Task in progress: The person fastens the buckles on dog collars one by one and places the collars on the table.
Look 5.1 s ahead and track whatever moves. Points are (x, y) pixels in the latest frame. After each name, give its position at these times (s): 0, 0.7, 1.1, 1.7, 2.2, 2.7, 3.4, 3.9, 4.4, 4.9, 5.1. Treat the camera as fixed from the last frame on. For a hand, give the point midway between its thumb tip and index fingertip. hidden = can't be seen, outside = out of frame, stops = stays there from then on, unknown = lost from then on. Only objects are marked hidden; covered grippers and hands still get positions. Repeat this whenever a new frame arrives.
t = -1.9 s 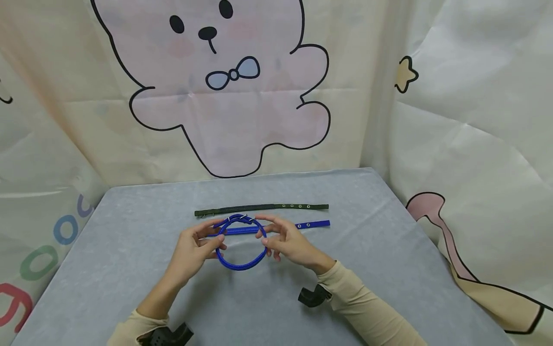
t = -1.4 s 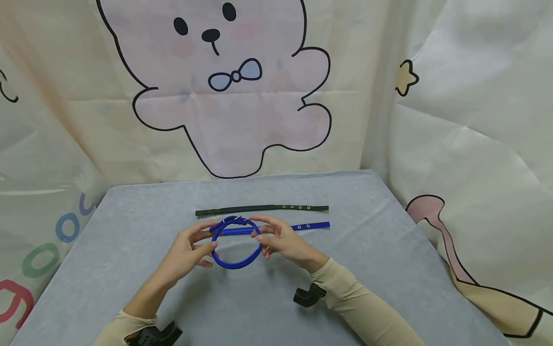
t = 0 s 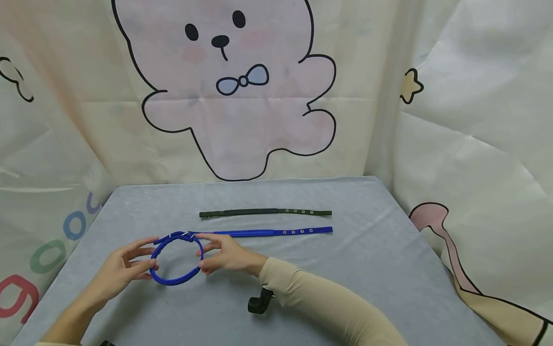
blue dog collar: (176, 259) (139, 269) (129, 274) (131, 277) stops
left hand: (158, 250) (125, 262) (113, 269) (118, 270) (111, 258) (133, 231) (196, 207) (202, 202) (199, 205) (203, 213) (202, 221)
right hand: (198, 252) (161, 263) (150, 268) (152, 266) (175, 255) (212, 245) (261, 226) (288, 215) (303, 211) (318, 209) (322, 214)

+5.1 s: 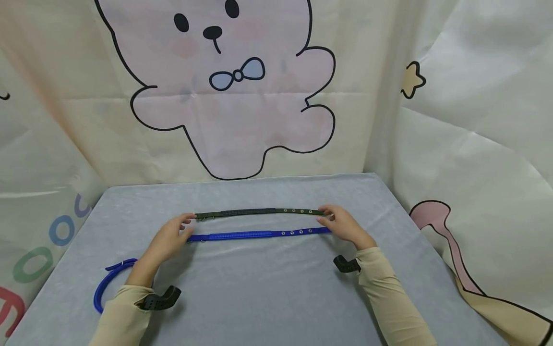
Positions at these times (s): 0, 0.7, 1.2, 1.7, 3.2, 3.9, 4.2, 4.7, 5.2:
blue dog collar: (257, 235) (257, 235) (257, 231) (256, 230) (251, 234) (251, 248) (251, 248) (251, 253) (254, 263)
left hand: (197, 223) (193, 240) (192, 240) (191, 234) (200, 211) (209, 216) (209, 212) (215, 213) (234, 226)
right hand: (322, 214) (326, 232) (330, 228) (329, 219) (307, 213) (293, 217) (294, 222) (286, 221) (276, 231)

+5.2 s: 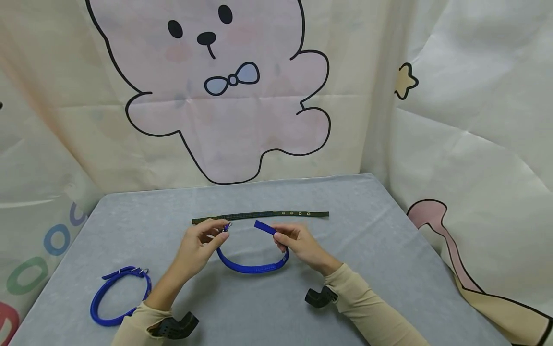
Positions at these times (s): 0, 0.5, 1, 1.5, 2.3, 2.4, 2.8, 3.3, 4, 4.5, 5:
blue dog collar: (251, 267) (255, 270) (256, 276) (255, 278) (258, 280) (259, 280) (260, 278) (261, 279) (254, 281) (251, 278) (253, 283)
left hand: (231, 230) (246, 242) (250, 247) (248, 244) (252, 248) (253, 246) (255, 245) (257, 245) (248, 241) (251, 244) (259, 255)
right hand: (274, 234) (266, 245) (264, 247) (265, 243) (267, 250) (267, 249) (266, 247) (266, 248) (262, 242) (263, 252) (261, 250)

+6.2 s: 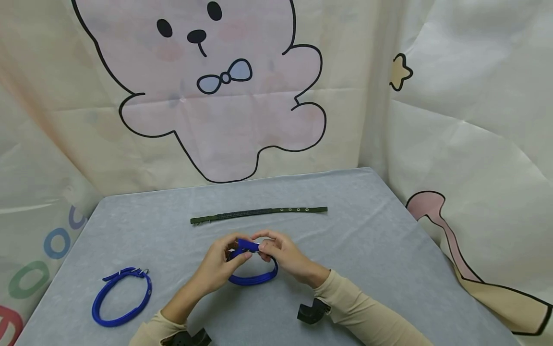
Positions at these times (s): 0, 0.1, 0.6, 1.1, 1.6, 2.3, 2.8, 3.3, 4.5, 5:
blue dog collar: (253, 279) (253, 279) (251, 280) (250, 280) (249, 281) (251, 282) (251, 282) (245, 269) stops
left hand: (256, 249) (254, 247) (250, 242) (252, 248) (254, 247) (257, 252) (255, 246) (240, 234) (248, 242) (246, 240)

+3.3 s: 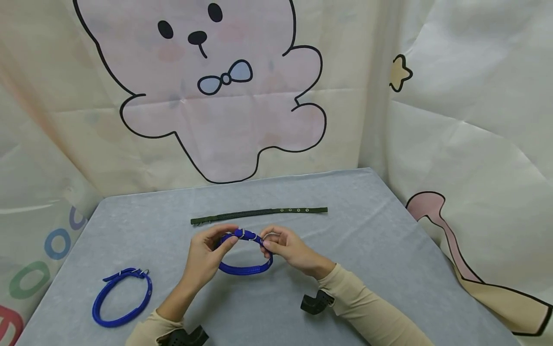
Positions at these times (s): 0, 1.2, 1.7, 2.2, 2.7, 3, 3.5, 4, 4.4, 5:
blue dog collar: (245, 269) (248, 275) (245, 273) (244, 274) (245, 279) (245, 280) (245, 281) (243, 279) (243, 282) (243, 284)
left hand: (241, 234) (249, 242) (246, 241) (249, 245) (250, 246) (253, 246) (246, 240) (246, 243) (249, 249) (249, 248)
right hand: (264, 243) (261, 245) (257, 246) (255, 245) (255, 246) (254, 249) (258, 245) (257, 245) (252, 250) (253, 249)

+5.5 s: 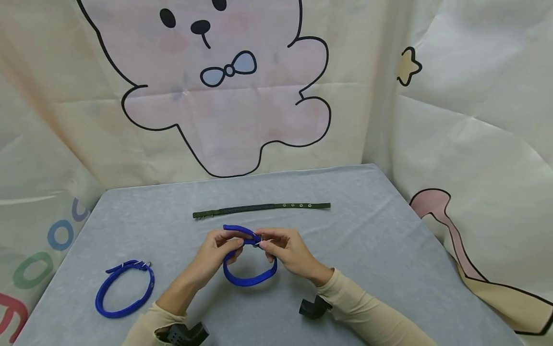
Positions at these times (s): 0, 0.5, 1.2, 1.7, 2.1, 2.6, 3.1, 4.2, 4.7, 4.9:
blue dog collar: (250, 280) (247, 271) (252, 275) (251, 275) (249, 277) (248, 281) (248, 281) (248, 292) stops
left hand: (250, 241) (239, 229) (254, 241) (249, 241) (250, 242) (252, 243) (253, 245) (259, 243) (253, 241) (253, 243)
right hand: (259, 241) (262, 238) (264, 239) (269, 226) (266, 229) (264, 231) (264, 232) (267, 231) (264, 241) (264, 242)

